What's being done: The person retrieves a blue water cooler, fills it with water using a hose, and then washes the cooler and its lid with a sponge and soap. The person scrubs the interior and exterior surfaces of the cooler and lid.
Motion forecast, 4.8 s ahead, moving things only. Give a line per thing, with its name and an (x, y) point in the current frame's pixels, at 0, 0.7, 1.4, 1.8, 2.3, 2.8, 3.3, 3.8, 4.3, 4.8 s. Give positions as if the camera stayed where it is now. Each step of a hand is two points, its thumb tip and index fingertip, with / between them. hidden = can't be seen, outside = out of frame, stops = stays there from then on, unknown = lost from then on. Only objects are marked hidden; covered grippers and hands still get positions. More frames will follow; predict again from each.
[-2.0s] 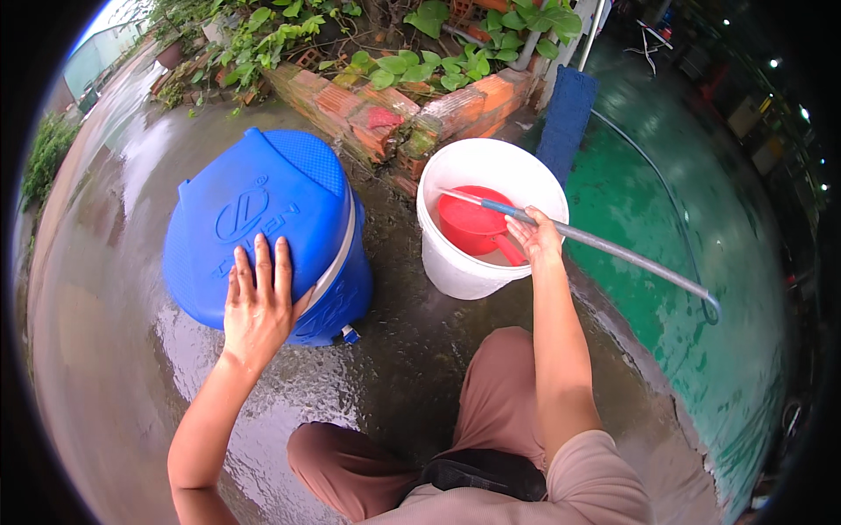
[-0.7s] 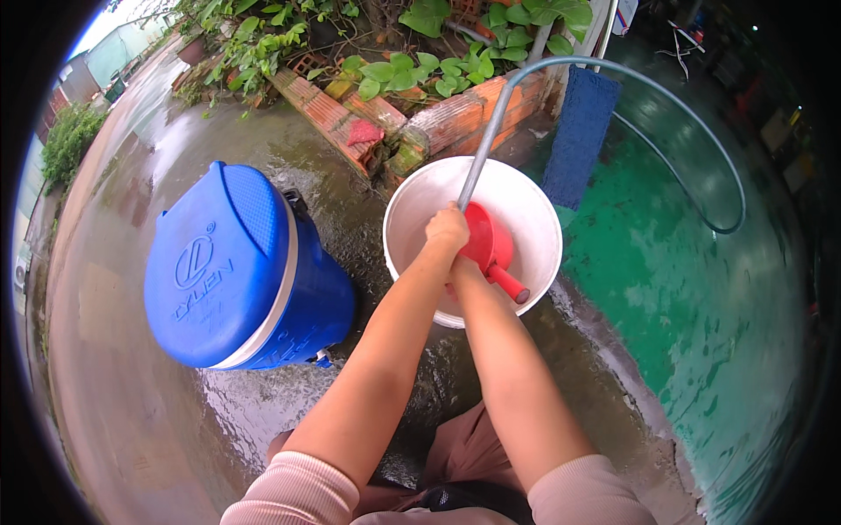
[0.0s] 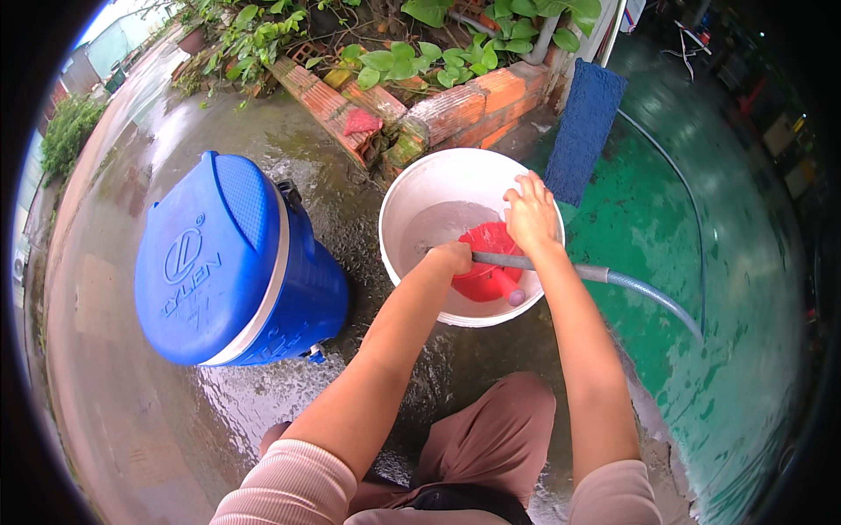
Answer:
blue water cooler with hinged lid: (236, 262) (237, 253) (244, 257) (243, 243) (233, 263) (215, 257) stops
blue-green hose with gray pipe tip: (578, 272) (557, 269) (557, 269) (557, 269) (570, 271) (726, 306) hidden hidden hidden (107, 252)
left hand: (466, 263)/(463, 260) (246, 352)/(224, 291) (208, 349)/(187, 317) (78, 114)/(75, 94) (88, 136)/(81, 112) (92, 428)/(77, 380) unknown
right hand: (511, 209)/(512, 196) (283, 318)/(276, 307) (262, 342)/(241, 339) (306, 323)/(274, 307) (591, 284)/(588, 266) (761, 332)/(751, 300) unknown

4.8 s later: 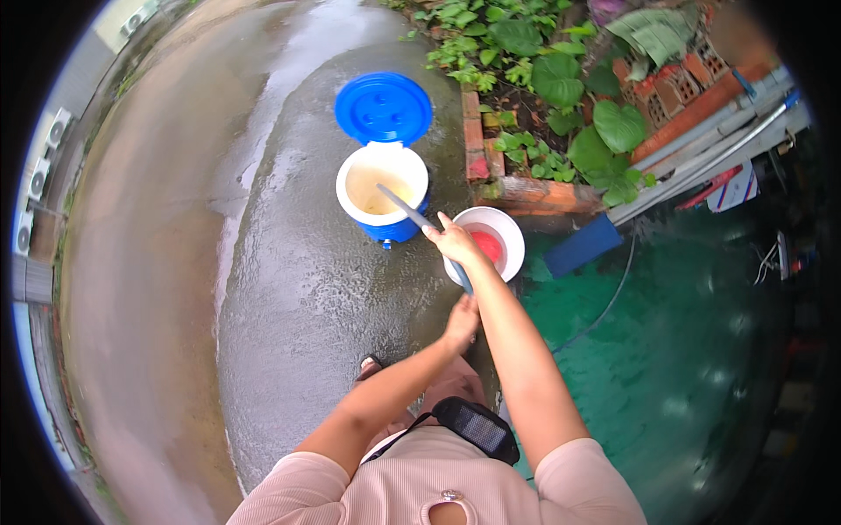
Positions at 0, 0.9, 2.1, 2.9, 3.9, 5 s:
blue-green hose with gray pipe tip: (428, 228) (601, 147) (692, 149) (701, 143) hidden outside
left hand: (486, 298)/(489, 294) (383, 113)/(371, 114) (710, 143)/(702, 133) (636, 106)/(631, 96) outside (442, 39)/(432, 28)
right hand: (424, 229)/(443, 216) (634, 218)/(628, 190) (695, 228)/(700, 221) (751, 245)/(757, 238) unknown

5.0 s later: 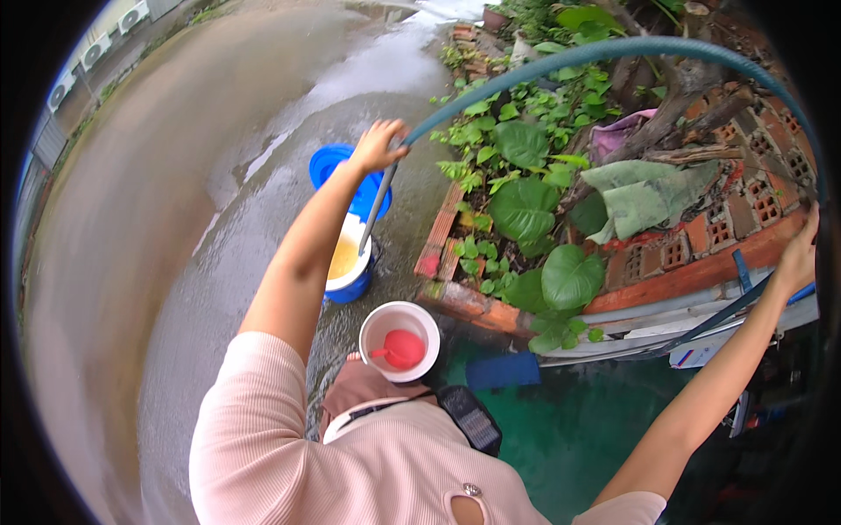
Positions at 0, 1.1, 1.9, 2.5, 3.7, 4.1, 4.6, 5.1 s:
blue-green hose with gray pipe tip: (598, 51) outside (515, 47) (492, 71) (498, 117) (438, 150) (432, 181) (440, 202)
left hand: (410, 145)/(407, 129) (392, 122)/(388, 107) (390, 133)/(388, 117) (357, 155)/(358, 133) (307, 264)/(301, 239) (294, 499)/(292, 498) (272, 424)/(272, 418) (259, 441)/(260, 439)

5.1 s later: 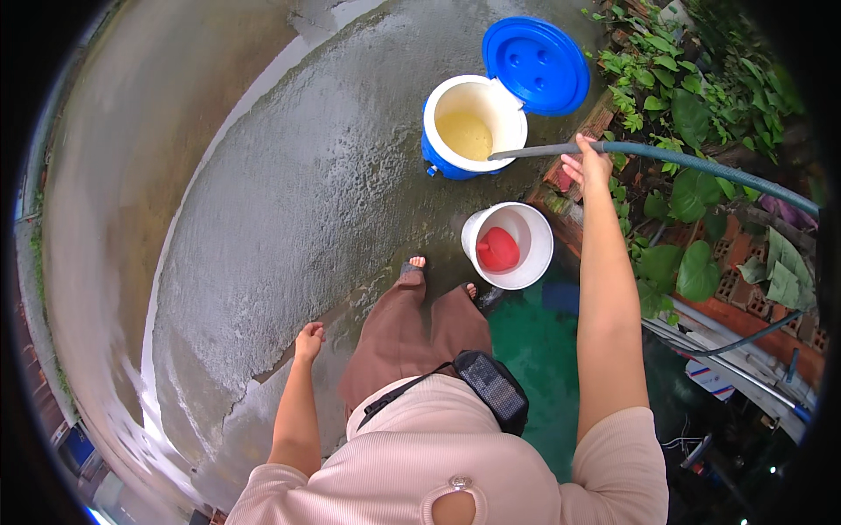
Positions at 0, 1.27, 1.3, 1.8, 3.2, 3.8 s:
blue-green hose with gray pipe tip: (650, 152) (672, 230) (677, 230) (676, 201) hidden (754, 87)
left hand: (321, 329)/(321, 325) (325, 316)/(327, 312) (325, 319)/(327, 315) (402, 270)/(405, 260) (639, 48)/(630, 25) (683, 128)/(683, 102)
right hand: (578, 134)/(582, 139) (580, 232)/(583, 226) (584, 233)/(586, 227) (590, 221)/(595, 218) (438, 447)/(439, 446) (482, 447)/(483, 443)

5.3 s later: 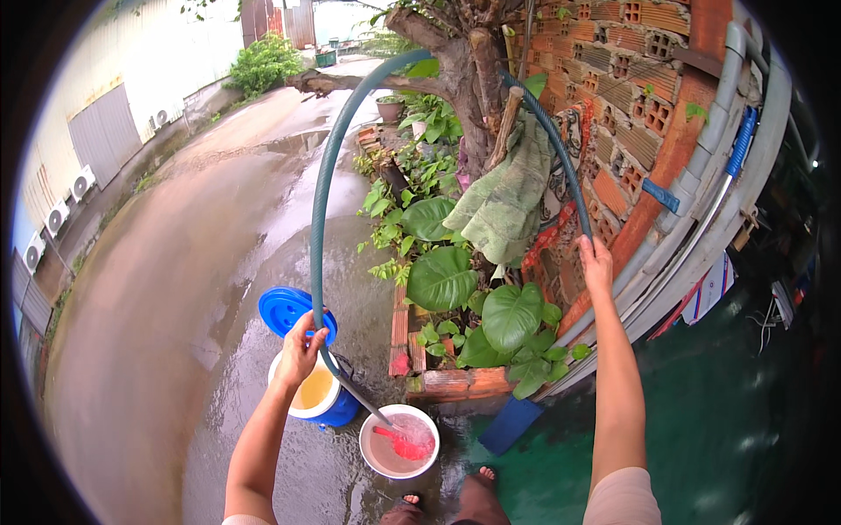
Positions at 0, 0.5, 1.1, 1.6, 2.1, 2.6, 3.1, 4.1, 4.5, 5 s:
blue-green hose with gray pipe tip: (328, 157) (346, 277) (335, 289) (348, 303) (367, 313) (355, 312) (343, 303) (580, 234) stops
left hand: (325, 330)/(322, 311) (358, 357)/(347, 339) (360, 337)/(355, 325) (360, 339)/(359, 333) (368, 345)/(364, 341) (360, 340)/(354, 333) (352, 346)/(340, 323) (637, 462)/(639, 456) (682, 439)/(672, 440) (767, 360)/(766, 357)
right hand: (584, 236)/(578, 241) (584, 179)/(589, 183) (631, 240)/(655, 216) (430, 407)/(431, 388) (364, 382)/(371, 377) (372, 387)/(373, 367) (489, 477)/(493, 464) outside (739, 465)/(734, 462) outside

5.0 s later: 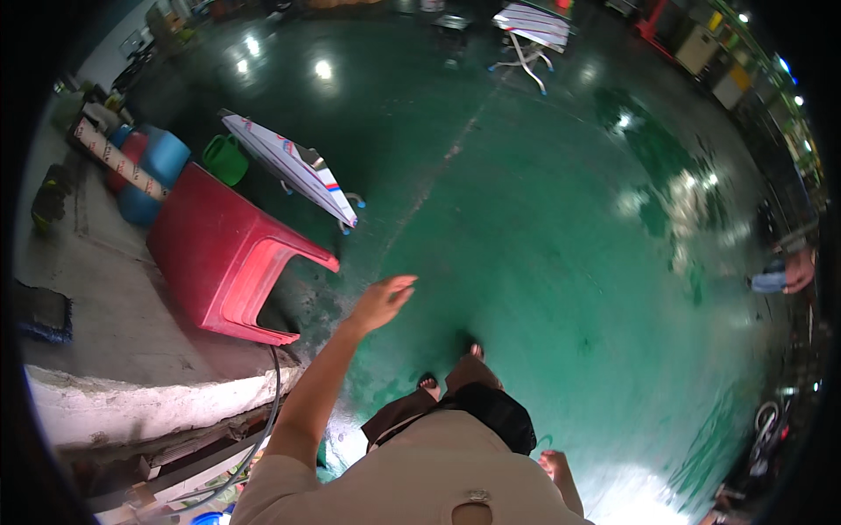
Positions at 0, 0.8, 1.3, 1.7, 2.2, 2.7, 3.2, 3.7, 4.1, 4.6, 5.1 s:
left hand: (405, 295)/(407, 282) (361, 136)/(358, 138) (286, 93)/(283, 97) (219, 126)/(215, 128) (191, 189)/(182, 195) (196, 186)/(192, 195) (200, 182)/(196, 192) (197, 192)/(188, 199) (176, 175)/(165, 178) (191, 83)/(182, 84) (172, 90)/(167, 90)
right hand: (541, 454)/(539, 453) (456, 123)/(456, 123) (402, 66)/(406, 68) (237, 81)/(234, 83) (184, 190)/(184, 195) (183, 255)/(184, 257) (177, 258)/(181, 262) (171, 235)/(177, 238) (201, 147)/(203, 150) (250, 80)/(252, 82) (219, 77)/(220, 78)

